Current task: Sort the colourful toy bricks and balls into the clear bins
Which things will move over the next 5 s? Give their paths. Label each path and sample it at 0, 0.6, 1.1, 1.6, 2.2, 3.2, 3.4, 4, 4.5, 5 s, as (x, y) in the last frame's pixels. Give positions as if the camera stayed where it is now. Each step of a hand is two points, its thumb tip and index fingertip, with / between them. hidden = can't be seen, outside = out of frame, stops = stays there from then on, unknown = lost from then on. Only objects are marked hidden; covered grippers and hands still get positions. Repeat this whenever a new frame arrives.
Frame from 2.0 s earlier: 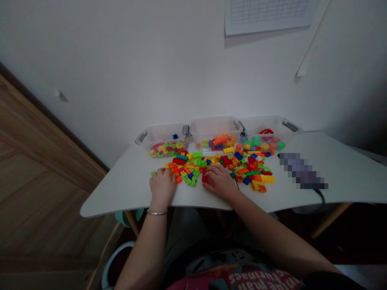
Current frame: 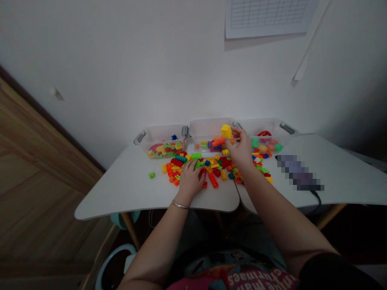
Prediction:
small blue brick: (207, 164) (207, 164) (207, 164) (208, 164) (229, 142) (219, 143) stops
small yellow brick: (224, 175) (224, 175) (224, 175) (224, 175) (224, 175) (224, 175) (224, 175) (223, 174) (235, 159) (236, 120)
right hand: (226, 139)/(230, 132) (214, 134)/(216, 134) (212, 160)/(208, 154) (208, 168)/(206, 162) (228, 145)/(232, 142) (227, 134)/(228, 129) (223, 152)/(223, 149) (223, 177)/(222, 170) (231, 160)/(234, 153) (233, 124)/(239, 116)

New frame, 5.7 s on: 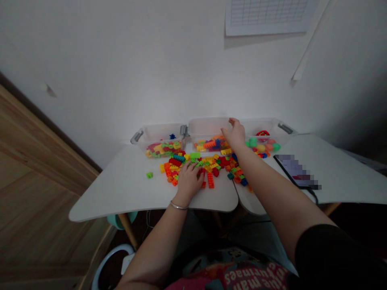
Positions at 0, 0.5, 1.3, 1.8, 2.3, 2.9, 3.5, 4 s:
long blue brick: hidden (237, 156) (237, 162) (233, 158) (209, 174) (193, 163) (167, 130) (169, 128)
left hand: (203, 172)/(203, 168) (202, 172)/(203, 169) (202, 172)/(202, 169) (203, 172)/(203, 167) (205, 171)/(206, 165) (194, 165)/(193, 160) (170, 133)/(167, 129) (169, 129)/(168, 128)
right hand: (223, 129)/(229, 119) (236, 158)/(238, 150) (235, 163)/(234, 158) (233, 161)/(229, 157) (211, 176)/(205, 173) (210, 177)/(209, 173) (208, 178)/(207, 175) (209, 178)/(207, 175)

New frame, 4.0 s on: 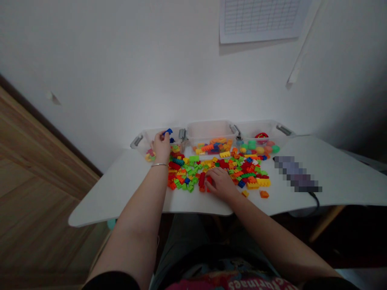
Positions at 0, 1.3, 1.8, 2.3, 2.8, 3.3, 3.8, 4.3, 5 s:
long blue brick: (167, 132) (194, 146) stops
small lime green brick: (149, 179) (149, 179) (149, 179) (155, 175) (160, 172) (183, 167) (207, 173) (216, 170) (218, 127)
left hand: (168, 133)/(167, 133) (176, 171)/(166, 166) (181, 172)/(172, 163) (168, 172)/(164, 169) (161, 175)/(159, 168) (186, 168)/(186, 162) (207, 175)/(207, 170) (201, 174)/(198, 164) (201, 174)/(197, 164)
right hand: (207, 181)/(205, 179) (207, 181)/(206, 179) (208, 179)/(207, 176) (209, 178)/(208, 175) (209, 178)/(207, 176) (208, 179)/(206, 173) (210, 178)/(208, 172) (214, 172)/(213, 167) (217, 129)/(219, 127)

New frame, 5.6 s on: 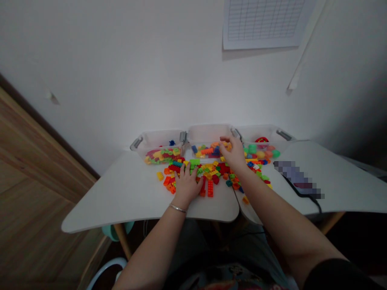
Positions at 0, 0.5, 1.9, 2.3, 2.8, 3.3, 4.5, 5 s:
wide lime green brick: (195, 162) (195, 162) (195, 163) (195, 162) (205, 168) (211, 173) (212, 133) hidden
left hand: (202, 178)/(198, 167) (201, 177)/(197, 167) (191, 164)/(191, 165) (192, 165)/(192, 163) (201, 171)/(206, 165) (197, 179)/(193, 167) stops
right hand: (220, 144)/(219, 140) (210, 179)/(207, 175) (210, 179)/(207, 175) (209, 179)/(207, 175) (212, 177)/(210, 166) (214, 177)/(211, 169) (214, 135)/(218, 136) (217, 152)/(215, 148)

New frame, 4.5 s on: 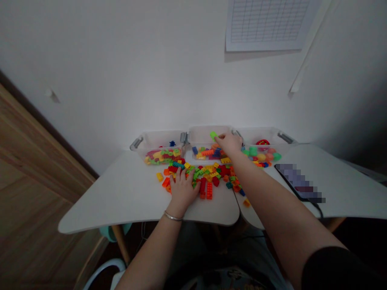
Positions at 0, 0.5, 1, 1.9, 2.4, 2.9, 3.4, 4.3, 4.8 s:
small yellow brick: hidden hidden hidden hidden (219, 166) (231, 147) (225, 131) hidden hidden
right hand: (215, 137)/(219, 138) (218, 153)/(216, 150) (215, 174)/(213, 165) (216, 172)/(216, 167) (218, 168)/(218, 166) (231, 150)/(232, 143) (226, 133)/(228, 129) (233, 174)/(232, 168) (237, 187)/(237, 182)

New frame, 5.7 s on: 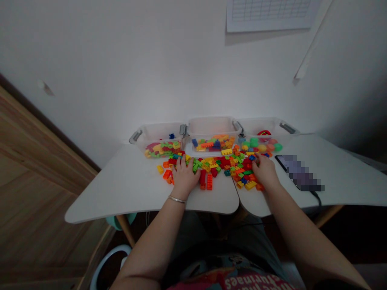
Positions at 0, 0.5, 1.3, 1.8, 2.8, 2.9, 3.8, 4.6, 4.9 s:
small white brick: (256, 160) (259, 158) (219, 160) (225, 125) hidden hidden hidden hidden hidden
left hand: (199, 169)/(192, 158) (199, 169)/(192, 158) (199, 169)/(192, 158) (199, 170)/(192, 158) (199, 170)/(192, 159) (199, 170)/(192, 159) (196, 166)/(193, 158) (214, 170)/(216, 164) (213, 169)/(213, 164)
right hand: (253, 162)/(253, 154) (256, 157)/(256, 151) (218, 161)/(218, 157) (224, 126)/(227, 125) (216, 171)/(216, 167) (217, 171)/(216, 167) (221, 170)/(218, 165) (218, 171)/(215, 166) (217, 171)/(212, 166)

